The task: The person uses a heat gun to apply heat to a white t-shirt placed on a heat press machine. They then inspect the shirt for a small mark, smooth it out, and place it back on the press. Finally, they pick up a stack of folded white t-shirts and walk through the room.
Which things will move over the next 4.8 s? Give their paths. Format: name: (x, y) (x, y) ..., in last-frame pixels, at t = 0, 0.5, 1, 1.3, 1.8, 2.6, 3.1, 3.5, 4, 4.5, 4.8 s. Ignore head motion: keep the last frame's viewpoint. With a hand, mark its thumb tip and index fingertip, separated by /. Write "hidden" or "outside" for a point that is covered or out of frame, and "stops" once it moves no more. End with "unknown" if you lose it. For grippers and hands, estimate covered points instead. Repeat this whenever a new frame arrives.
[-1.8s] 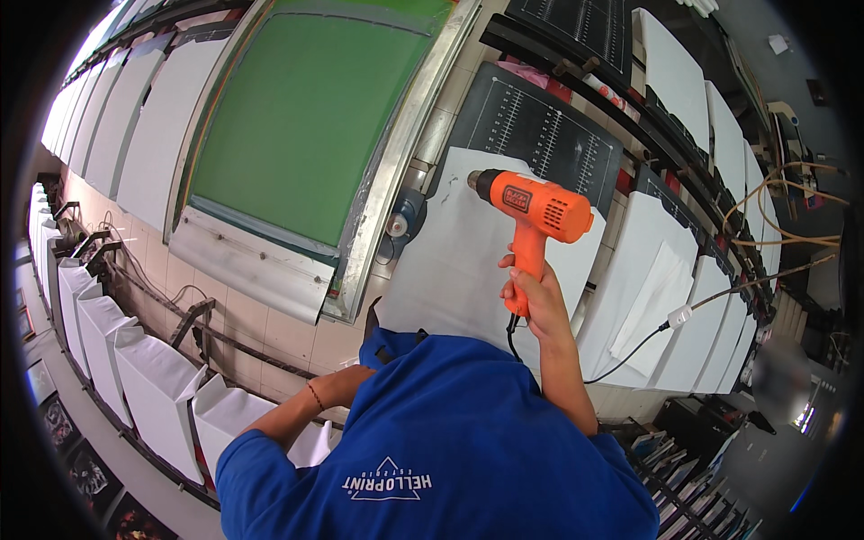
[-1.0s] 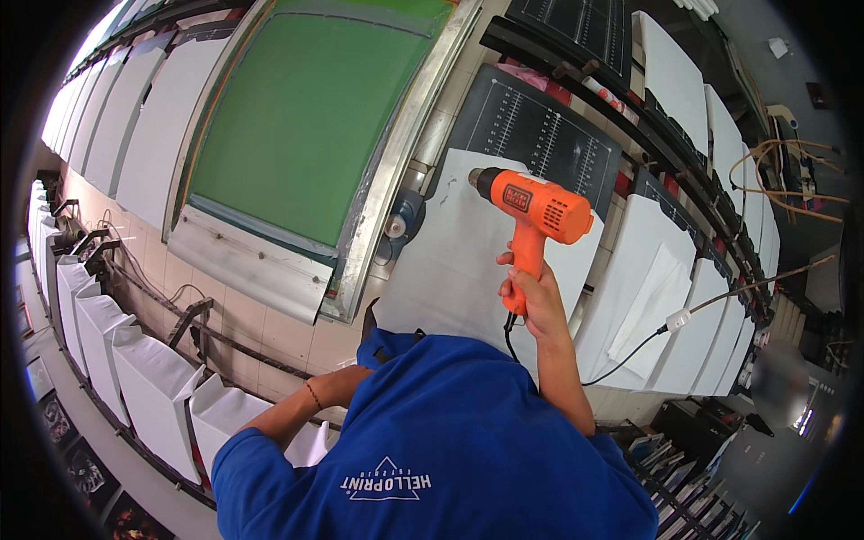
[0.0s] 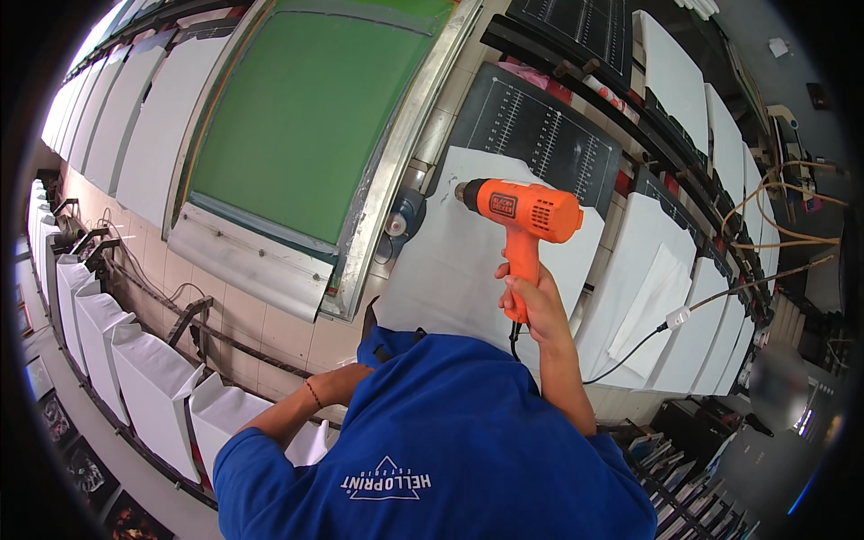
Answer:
orange heat gun: (524, 220) (515, 230) (514, 229) (521, 222) (526, 220) (684, 365) (666, 335) (673, 344) stops
white t-shirt with a small mark: (466, 263) (466, 263) (466, 263) (466, 263) (466, 263) (466, 263) (466, 263) (466, 263) (466, 263) (486, 262) (490, 275)
left hand: (375, 406)/(382, 387) (377, 405)/(385, 386) (376, 405)/(384, 386) (377, 405)/(384, 386) (364, 398)/(372, 384) (387, 409)/(386, 398) (435, 414)/(430, 403) (444, 247)/(438, 237) (433, 205)/(427, 191) (450, 191)/(438, 162) (476, 185)/(470, 188)
right hand: (511, 281)/(504, 256) (506, 294)/(499, 270) (503, 293)/(497, 270) (505, 283)/(501, 259) (511, 280)/(509, 266) (667, 378)/(676, 377) (653, 349)/(663, 351) (631, 328)/(628, 316) (539, 277)/(544, 264) (524, 169)/(527, 162) (556, 178)/(555, 178)

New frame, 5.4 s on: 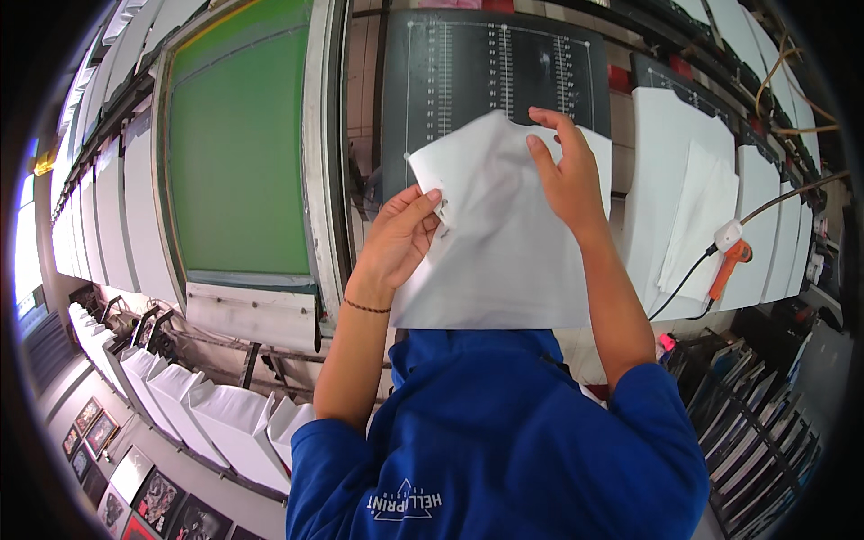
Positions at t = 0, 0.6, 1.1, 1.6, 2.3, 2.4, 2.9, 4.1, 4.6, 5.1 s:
white t-shirt with a small mark: (502, 229) (519, 205) (519, 211) (519, 211) (513, 228) (512, 228) (512, 230) (517, 233) (519, 235) (510, 217)
left hand: (431, 194)/(448, 186) (444, 231)/(446, 234) (446, 236)/(447, 244) (442, 235)/(446, 242) (427, 232)/(432, 235) (428, 232)/(433, 235) (427, 236)/(431, 239) (443, 245)/(445, 248) (428, 241)/(432, 248) (423, 225)/(432, 221)
right hand: (533, 141)/(535, 125) (478, 267)/(477, 245) (482, 273)/(482, 260) (490, 276)/(497, 263) (521, 326)/(513, 322) (526, 327)/(515, 322) (519, 335)/(510, 327) (482, 373)/(483, 370) (481, 376)/(481, 372) (490, 272)/(489, 268)

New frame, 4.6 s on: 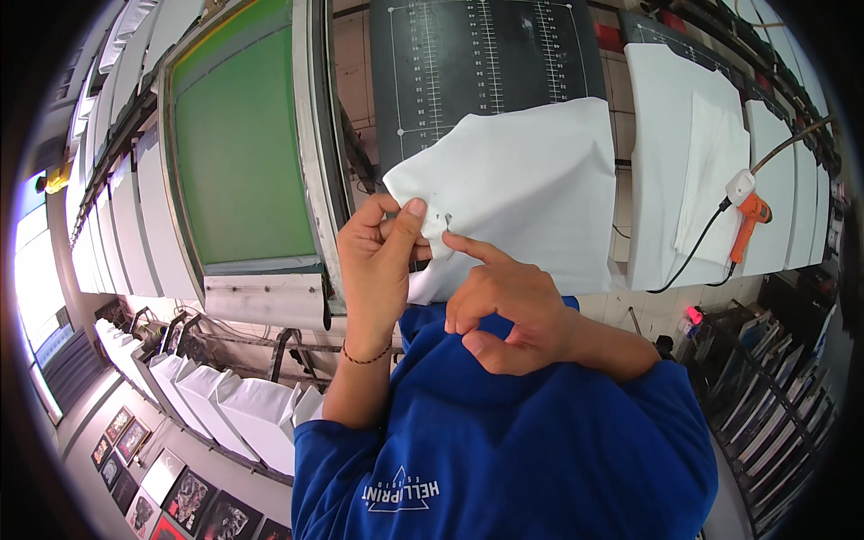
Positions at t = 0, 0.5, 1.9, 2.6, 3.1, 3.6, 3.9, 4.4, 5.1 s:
white t-shirt with a small mark: (516, 196) (509, 183) (514, 173) (512, 176) (513, 175) (509, 179) (502, 195) (504, 197) (514, 191)
left hand: (410, 201)/(417, 209) (418, 195)/(429, 191) (435, 195)/(441, 192) (429, 192)/(432, 194) (430, 191)/(433, 194) (403, 173)/(401, 159) (387, 118)/(390, 105) (389, 105)/(390, 106) (383, 112)/(374, 112)
right hand: (466, 332)/(466, 327) (480, 230)/(481, 227) (479, 225)/(481, 235) (453, 257)/(463, 257) (443, 271)/(455, 269) (472, 238)/(477, 232) (606, 119)/(608, 111) (618, 121)/(603, 121) (627, 91)/(623, 92)

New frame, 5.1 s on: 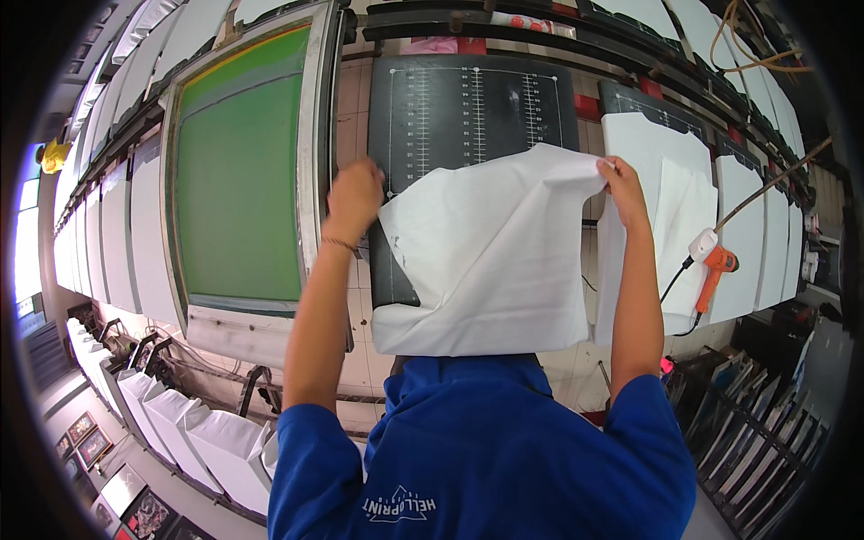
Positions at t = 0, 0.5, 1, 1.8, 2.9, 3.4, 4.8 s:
white t-shirt with a small mark: (489, 254) (480, 237) (475, 212) (471, 231) (475, 231) (474, 222) (476, 218)
left hand: (374, 173)/(366, 172) (319, 142)/(319, 151) (386, 190)/(363, 169) (369, 363)/(375, 362) (366, 123)/(360, 129) (362, 101)/(358, 106) (421, 108)/(402, 87)
right hand: (599, 160)/(595, 161) (629, 144)/(625, 143) (590, 172)/(597, 160) (578, 352)/(572, 348) (581, 147)/(581, 149) (588, 118)/(587, 122) (541, 106)/(557, 86)

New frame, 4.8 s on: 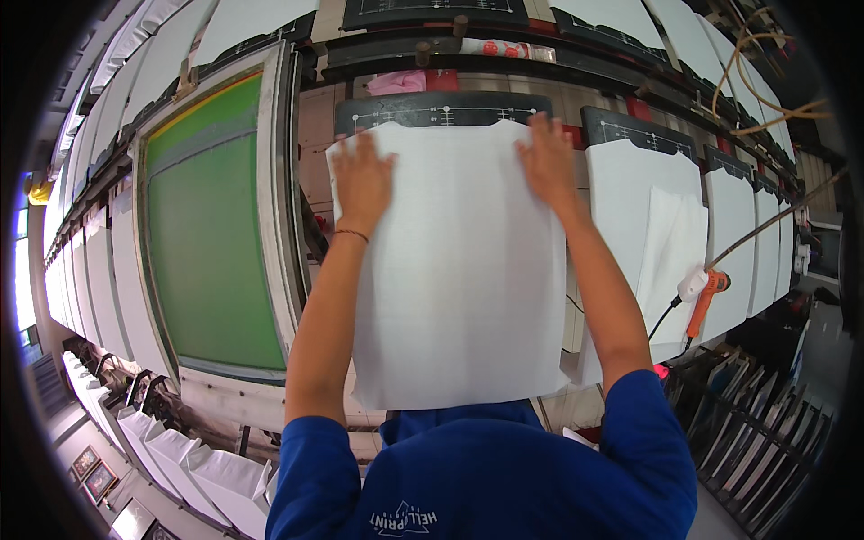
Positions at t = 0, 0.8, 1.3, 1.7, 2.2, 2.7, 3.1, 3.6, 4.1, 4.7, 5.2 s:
left hand: (389, 157)/(368, 135) (339, 376)/(354, 366) (338, 380)/(359, 370) (339, 381)/(353, 368) (344, 376)/(370, 368) (333, 414)/(348, 410) (379, 430)/(387, 433) (380, 430)/(386, 429) (388, 408)/(374, 393) (368, 156)/(333, 143) (400, 267)/(364, 247)
right hand: (519, 145)/(536, 119) (567, 359)/(548, 353) (581, 361)/(559, 350) (572, 361)/(554, 353) (556, 356)/(568, 334) (429, 273)/(430, 229) (402, 147)/(430, 108) (356, 208)/(369, 162) (372, 367)/(340, 331) (473, 412)/(454, 385) (513, 215)/(534, 177)

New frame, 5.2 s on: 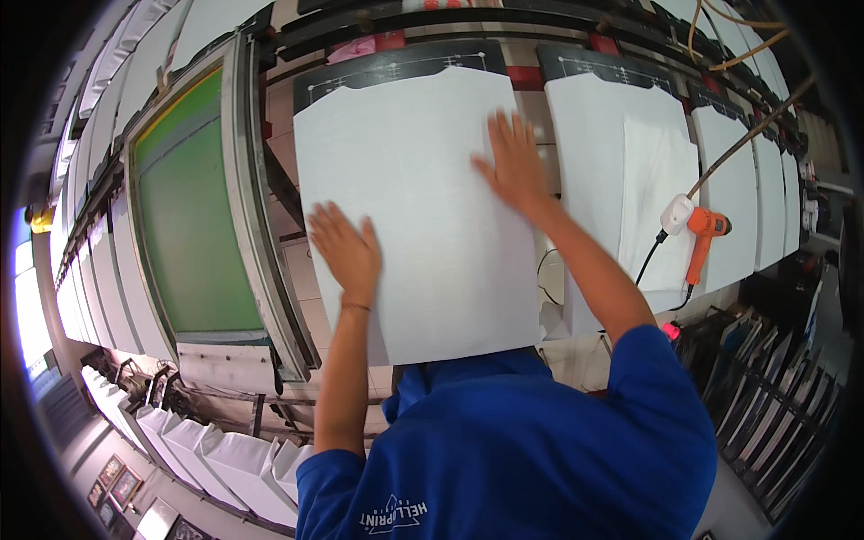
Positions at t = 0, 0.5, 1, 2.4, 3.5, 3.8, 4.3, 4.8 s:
orange heat gun: (706, 231) (706, 231) (706, 231) (706, 231) (701, 225) (714, 252) (749, 309) (793, 306)
left hand: (367, 221)/(329, 204) (391, 291)/(363, 264) (320, 420)/(319, 387) outside (637, 303)/(628, 308) (666, 326)/(655, 329) (740, 331)/(732, 333) (619, 274)/(602, 269)
right hand: (476, 159)/(495, 119) (423, 347)/(430, 305) (330, 200)/(319, 172) (492, 360)/(491, 356) (679, 256)/(688, 249) (699, 289)/(693, 273) (731, 342)/(727, 323) (773, 333)/(775, 315)

